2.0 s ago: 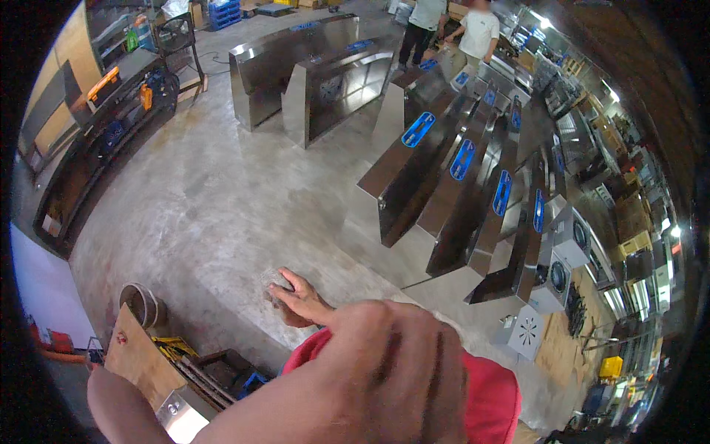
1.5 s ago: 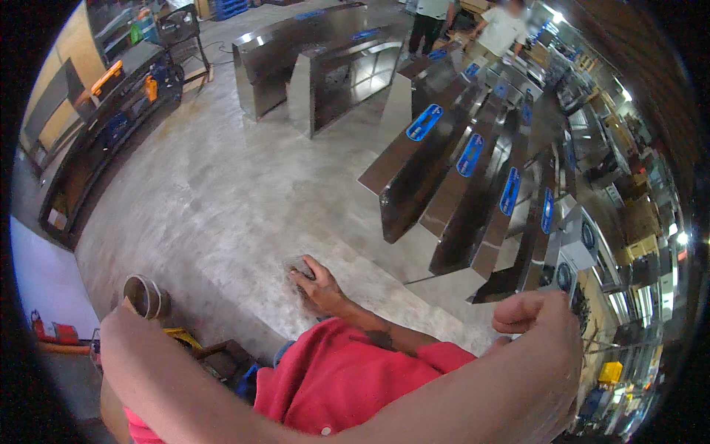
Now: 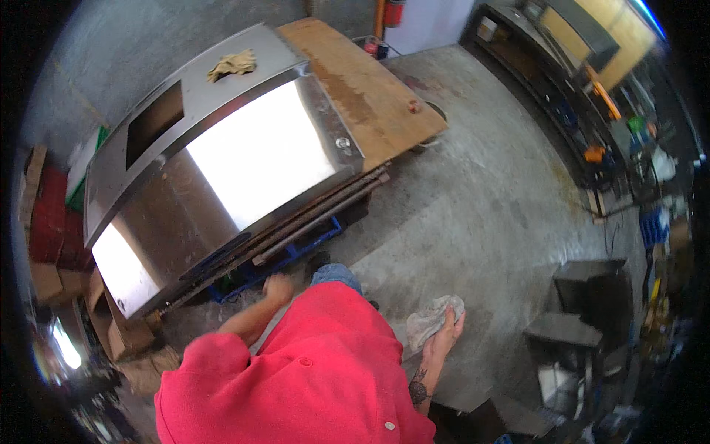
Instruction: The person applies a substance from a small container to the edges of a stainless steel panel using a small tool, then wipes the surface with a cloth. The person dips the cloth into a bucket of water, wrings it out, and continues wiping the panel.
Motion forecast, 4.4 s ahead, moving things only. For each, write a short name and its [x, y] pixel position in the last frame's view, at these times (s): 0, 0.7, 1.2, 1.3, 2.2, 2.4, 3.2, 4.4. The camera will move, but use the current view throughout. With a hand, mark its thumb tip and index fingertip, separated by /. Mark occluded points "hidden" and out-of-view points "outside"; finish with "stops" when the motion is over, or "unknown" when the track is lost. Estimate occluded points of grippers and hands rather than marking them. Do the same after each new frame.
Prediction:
small grey-white wiping cloth: [430, 320] [349, 177] [337, 66] [335, 62] [335, 74] [335, 68] [332, 49] hidden
left hand: [293, 288]/[291, 286] [258, 351]/[258, 352] [225, 185]/[232, 182] [222, 132]/[229, 128] outside [299, 28]/[290, 30] [324, 332]/[318, 330] [334, 342]/[343, 334]
right hand: [453, 304]/[460, 300] [360, 154]/[361, 151] [335, 61]/[343, 60] [332, 55]/[338, 54] [334, 57]/[335, 62] [335, 52]/[336, 58] [331, 53]/[335, 50] [446, 278]/[449, 275]

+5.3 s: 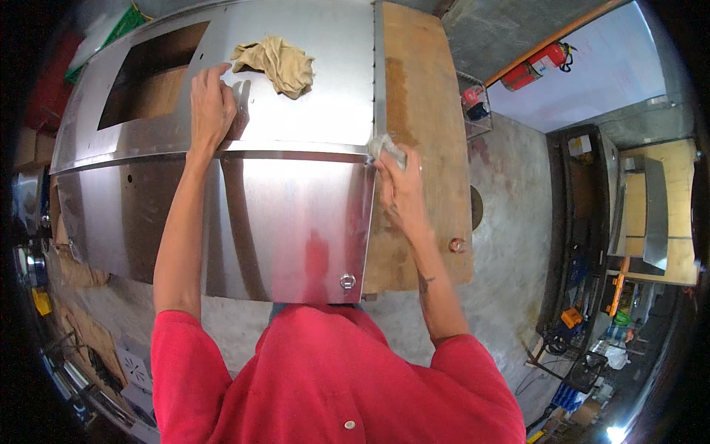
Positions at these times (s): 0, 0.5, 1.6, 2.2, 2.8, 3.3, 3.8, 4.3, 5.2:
small grey-white wiping cloth: [384, 150] [405, 151] [371, 91] [368, 114] [371, 64] [363, 128] [369, 132] [375, 136] hidden
left hand: [222, 85]/[226, 64] [190, 99]/[189, 78] [198, 102]/[196, 85] [198, 103]/[196, 86] [197, 102]/[196, 87] [198, 101]/[196, 86] [200, 101]/[199, 87] [202, 100]/[201, 86] [207, 100]/[203, 87]
right hand: [377, 165]/[379, 150] [399, 163]/[401, 152] [389, 93]/[372, 90] [392, 115]/[374, 116] [384, 69]/[371, 64] [383, 138]/[371, 127] [368, 53]/[374, 53] [376, 136]/[385, 124] [381, 119]/[380, 110]

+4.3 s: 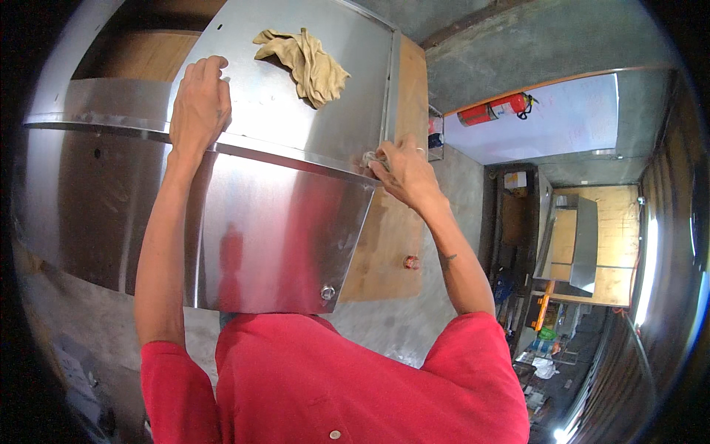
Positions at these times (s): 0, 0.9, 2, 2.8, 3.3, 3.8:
right hand: [378, 163]/[386, 152] [380, 146]/[379, 137] [384, 98]/[384, 79] [381, 128]/[375, 108] [381, 82]/[379, 64] [379, 121]/[374, 100]

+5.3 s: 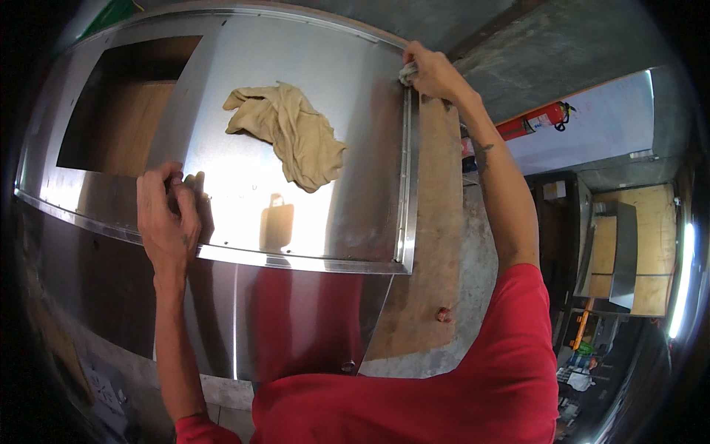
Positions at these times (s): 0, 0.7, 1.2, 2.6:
small grey-white wiping cloth: [408, 73] [404, 39] [432, 52] [383, 241]
left hand: [174, 181]/[175, 169] [160, 186]/[161, 175] [169, 176]/[171, 168] [143, 160]/[142, 153]
right hand: [412, 76]/[409, 56] [402, 37]/[412, 39] [447, 36]/[446, 39] [384, 237]/[378, 230]

